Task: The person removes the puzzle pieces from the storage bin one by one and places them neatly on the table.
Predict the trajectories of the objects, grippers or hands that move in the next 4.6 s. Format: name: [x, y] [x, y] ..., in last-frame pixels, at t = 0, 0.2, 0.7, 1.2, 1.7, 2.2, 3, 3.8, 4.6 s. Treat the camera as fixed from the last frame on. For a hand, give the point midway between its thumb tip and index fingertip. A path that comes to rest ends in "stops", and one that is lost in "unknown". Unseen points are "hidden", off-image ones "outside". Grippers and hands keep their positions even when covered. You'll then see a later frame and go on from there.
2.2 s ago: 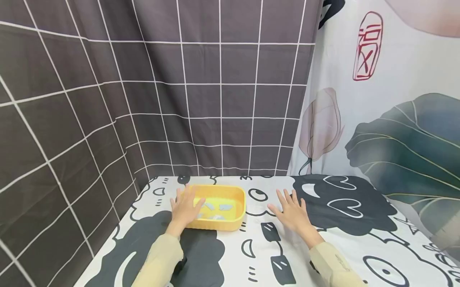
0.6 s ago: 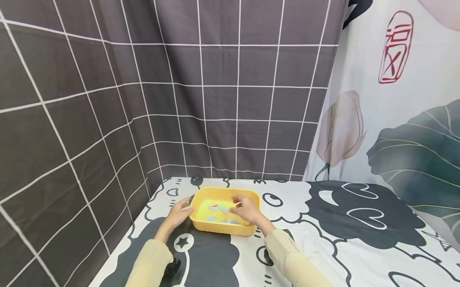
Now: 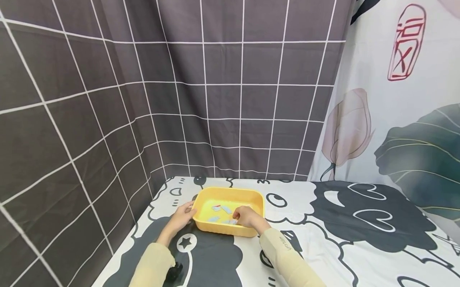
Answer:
light blue puzzle piece: [232, 222] [232, 222] [233, 221] [233, 215] [237, 202] [261, 195] [279, 214] [278, 219] [278, 223]
right hand: [239, 224] [239, 225] [240, 224] [236, 220] [239, 205] [262, 198] [280, 217] [282, 222] [258, 200]

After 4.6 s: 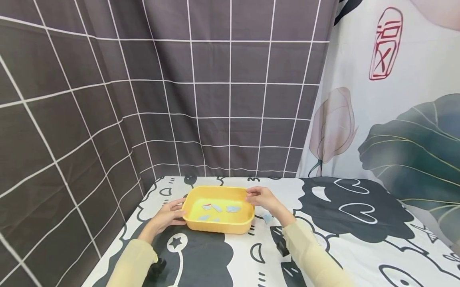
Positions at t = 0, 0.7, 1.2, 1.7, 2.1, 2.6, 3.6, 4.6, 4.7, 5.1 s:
light blue puzzle piece: [216, 219] [216, 219] [217, 219] [217, 219] [217, 219] [220, 215] [271, 197] [282, 217] stops
right hand: [248, 197] [216, 215] [219, 222] [221, 223] [220, 224] [221, 219] [272, 199] [286, 219] stops

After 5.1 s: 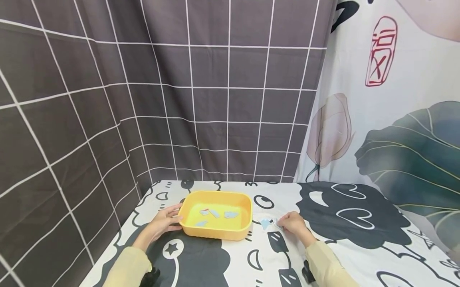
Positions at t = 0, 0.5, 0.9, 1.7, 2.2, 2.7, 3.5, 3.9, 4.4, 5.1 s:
light blue puzzle piece: [201, 223] [201, 223] [201, 223] [201, 223] [201, 223] [201, 223] [201, 223] [198, 224] [197, 217] [225, 200]
right hand: [284, 226] [281, 222] [267, 209] [228, 208] [206, 217] [205, 224] [203, 227] [202, 228] [201, 220] [231, 203]

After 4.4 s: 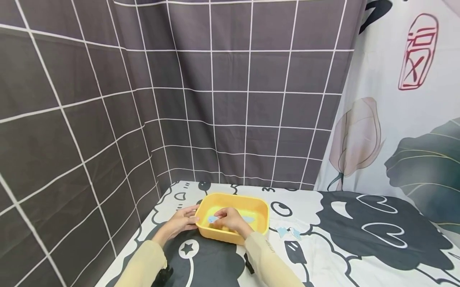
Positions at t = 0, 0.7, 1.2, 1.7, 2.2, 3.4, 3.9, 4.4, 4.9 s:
light blue puzzle piece: [213, 219] [241, 204] [281, 204] [303, 214] [307, 228] [307, 231] stops
right hand: [216, 223] [246, 208] [287, 208] [310, 218] [315, 232] [316, 229] [297, 214] [267, 206] [250, 208]

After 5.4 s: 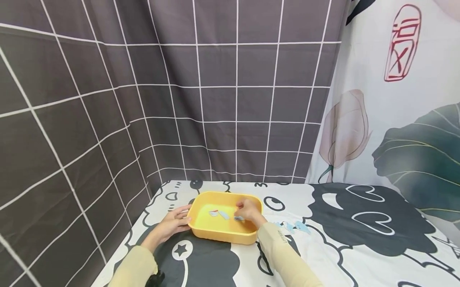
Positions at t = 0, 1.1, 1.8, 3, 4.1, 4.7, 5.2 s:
light blue puzzle piece: [239, 218] [236, 216] [235, 201] [312, 216] [313, 226] stops
right hand: [238, 213] [239, 220] [237, 204] [316, 220] [319, 227] [304, 213] [273, 202]

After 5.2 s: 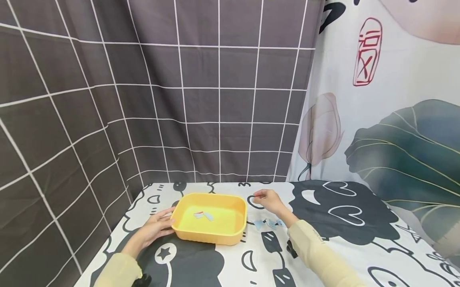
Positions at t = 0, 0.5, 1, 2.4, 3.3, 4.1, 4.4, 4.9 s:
light blue puzzle piece: [208, 216] [208, 216] [208, 216] [207, 217] [203, 212] [230, 197] [246, 198] [279, 203]
right hand: [257, 200] [231, 200] [212, 206] [212, 220] [206, 215] [234, 201] [250, 202] [279, 207]

